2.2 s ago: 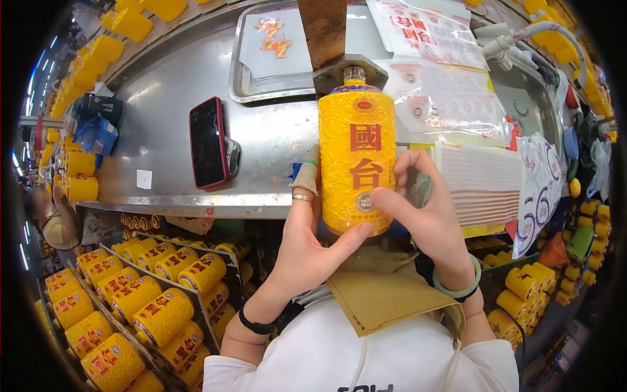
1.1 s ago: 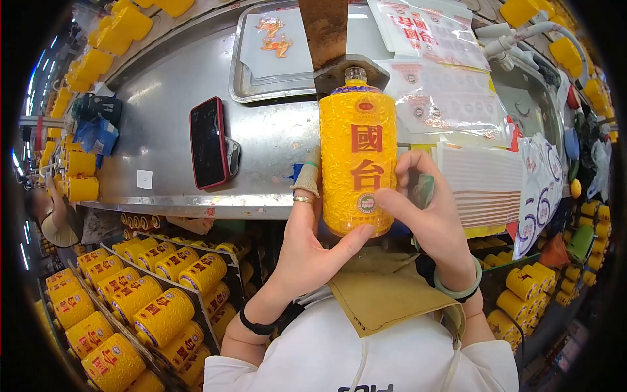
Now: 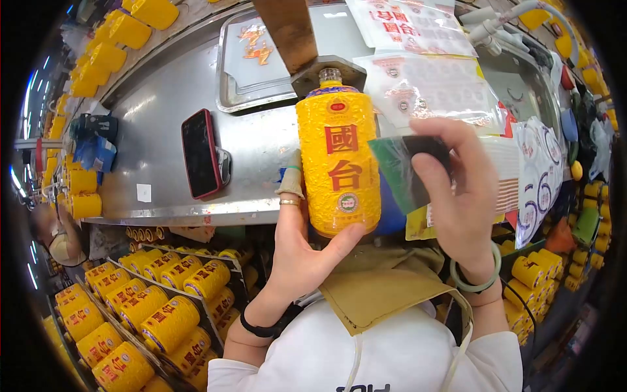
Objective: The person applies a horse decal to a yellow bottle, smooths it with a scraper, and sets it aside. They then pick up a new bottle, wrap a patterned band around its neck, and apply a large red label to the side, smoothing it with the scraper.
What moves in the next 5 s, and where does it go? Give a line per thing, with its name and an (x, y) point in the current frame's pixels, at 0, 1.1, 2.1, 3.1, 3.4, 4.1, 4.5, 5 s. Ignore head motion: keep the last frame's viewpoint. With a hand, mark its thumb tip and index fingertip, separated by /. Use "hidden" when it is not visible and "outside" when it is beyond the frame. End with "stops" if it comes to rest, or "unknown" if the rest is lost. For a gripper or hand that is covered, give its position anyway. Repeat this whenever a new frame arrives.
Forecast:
green and black scraper: (409, 169) (409, 227) (399, 224) (375, 239) (408, 224) (403, 219) (396, 232) (394, 242)
left hand: (362, 224)/(314, 155) (365, 230)/(304, 153) (342, 222)/(318, 171) (336, 227)/(302, 168) (353, 233)/(299, 155) (340, 218)/(302, 150) (331, 218)/(307, 156) (342, 224)/(310, 166)
right hand: (417, 159)/(417, 131) (413, 213)/(413, 199) (402, 208)/(403, 196) (383, 268)/(374, 267) (410, 222)/(422, 204) (406, 211)/(410, 194) (401, 221)/(402, 207) (396, 230)/(399, 215)

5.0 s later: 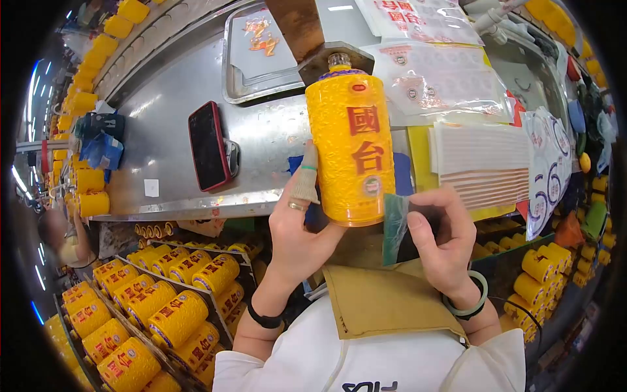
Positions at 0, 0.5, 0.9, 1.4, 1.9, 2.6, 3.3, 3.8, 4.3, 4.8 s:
green and black scraper: (407, 229) (411, 220) (417, 202) (369, 155) (383, 210) (344, 124) (420, 211) (411, 229) (409, 233) (418, 207)
left hand: (352, 212)/(319, 153) (359, 212)/(322, 152) (350, 215)/(313, 156) (337, 219)/(313, 159) (334, 213)/(305, 147) (362, 217)/(297, 141) (367, 220)/(362, 183) (347, 217)/(359, 207) (340, 217)/(325, 194) (354, 215)/(324, 179)
right hand: (408, 217)/(412, 202) (413, 207)/(414, 196) (424, 190)/(421, 178) (384, 140)/(360, 98) (393, 222)/(382, 226) (378, 130)/(359, 108) (428, 197)/(429, 180) (415, 213)/(416, 197) (413, 220)/(416, 209) (419, 201)/(419, 185)

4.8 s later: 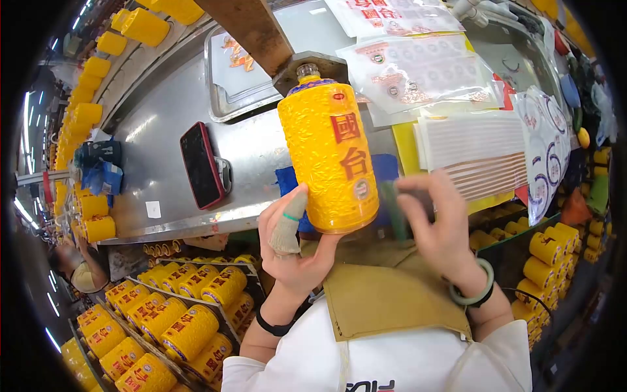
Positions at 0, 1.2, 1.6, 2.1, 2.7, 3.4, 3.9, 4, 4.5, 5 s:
green and black scraper: (404, 208) hidden (403, 29) (421, 40) (252, 48) (422, 84) (330, 118) (376, 74) (387, 132) (387, 137)
orange horse decal: (242, 61) (242, 61) (242, 61) (242, 61) (244, 64) (267, 89) (316, 146) (326, 145) stops
left hand: (341, 221)/(305, 191) (326, 218)/(300, 191) (330, 219)/(298, 200) (330, 220)/(307, 185) (330, 218)/(308, 180) (341, 217)/(292, 157) (321, 161)/(296, 117) (311, 156)/(294, 115) (299, 151)/(291, 117) (297, 152)/(292, 119)
right hand: (405, 202)/(403, 186) (349, 208)/(324, 203) (406, 28)/(405, 1) (385, 38)/(383, 26) (249, 61)/(262, 51) (399, 64)/(372, 57) (318, 132)/(276, 117) (331, 112)/(292, 79) (344, 134)/(349, 99) (342, 137)/(349, 101)

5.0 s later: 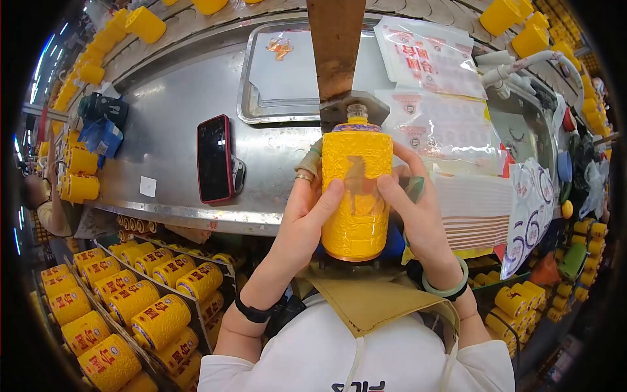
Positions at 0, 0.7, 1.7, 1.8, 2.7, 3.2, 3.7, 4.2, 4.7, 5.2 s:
green and black scraper: (412, 188) (414, 187) (416, 187) (416, 186) (413, 187) (411, 175) (371, 139) (401, 180) (409, 170) (405, 170)
right hand: (379, 179)/(386, 146) (379, 181)/(386, 147) (386, 176)/(386, 145) (386, 176)/(386, 145) (378, 182)/(386, 145) (407, 167)/(415, 126) (395, 137)/(382, 109) (414, 168)/(413, 148) (373, 176)/(391, 151) (365, 175)/(390, 152)

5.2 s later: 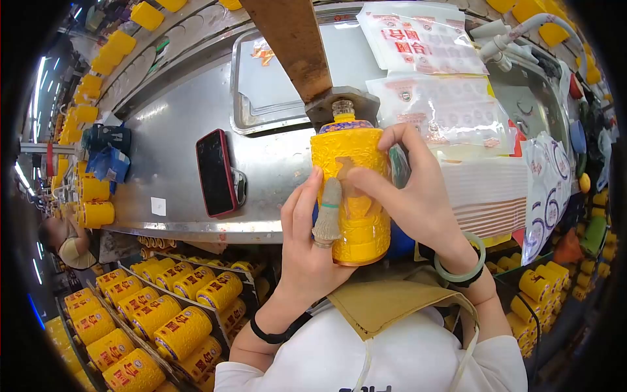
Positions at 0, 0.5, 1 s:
green and black scraper: (398, 166) (409, 168) (409, 185)
left hand: (368, 238)/(337, 183) (377, 246)/(340, 178) (376, 253)/(340, 179)
right hand: (354, 177)/(381, 147) (381, 165)/(385, 160) (382, 167)/(388, 168)

